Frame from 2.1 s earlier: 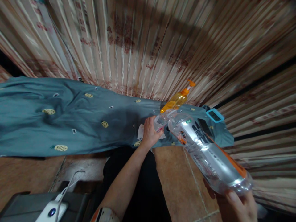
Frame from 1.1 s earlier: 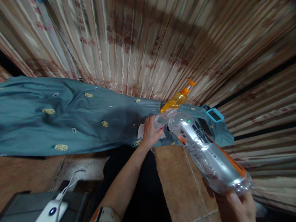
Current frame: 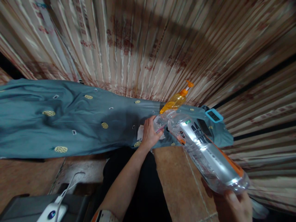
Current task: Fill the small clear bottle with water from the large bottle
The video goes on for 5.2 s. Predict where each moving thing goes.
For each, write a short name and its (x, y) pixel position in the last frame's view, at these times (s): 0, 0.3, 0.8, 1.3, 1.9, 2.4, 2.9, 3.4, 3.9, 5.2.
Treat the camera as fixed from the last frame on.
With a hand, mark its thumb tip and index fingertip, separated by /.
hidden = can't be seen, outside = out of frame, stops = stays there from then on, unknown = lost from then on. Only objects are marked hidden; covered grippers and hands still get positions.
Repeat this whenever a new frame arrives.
right hand: (223, 182)/(221, 165) (224, 182)/(221, 164) (224, 182)/(223, 162) (228, 183)/(224, 162) (230, 183)/(226, 161) (228, 182)/(223, 160) (227, 181)/(225, 158) (226, 182)/(223, 162) (229, 184)/(225, 163) (227, 183)/(225, 163)

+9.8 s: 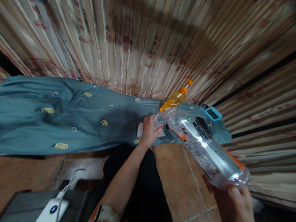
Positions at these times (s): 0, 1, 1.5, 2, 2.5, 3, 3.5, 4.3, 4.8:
right hand: (228, 179)/(226, 156) (227, 178)/(225, 158) (226, 178)/(220, 161) (225, 178)/(219, 161) (226, 179)/(219, 162) (225, 179)/(219, 162) (224, 179)/(220, 163) stops

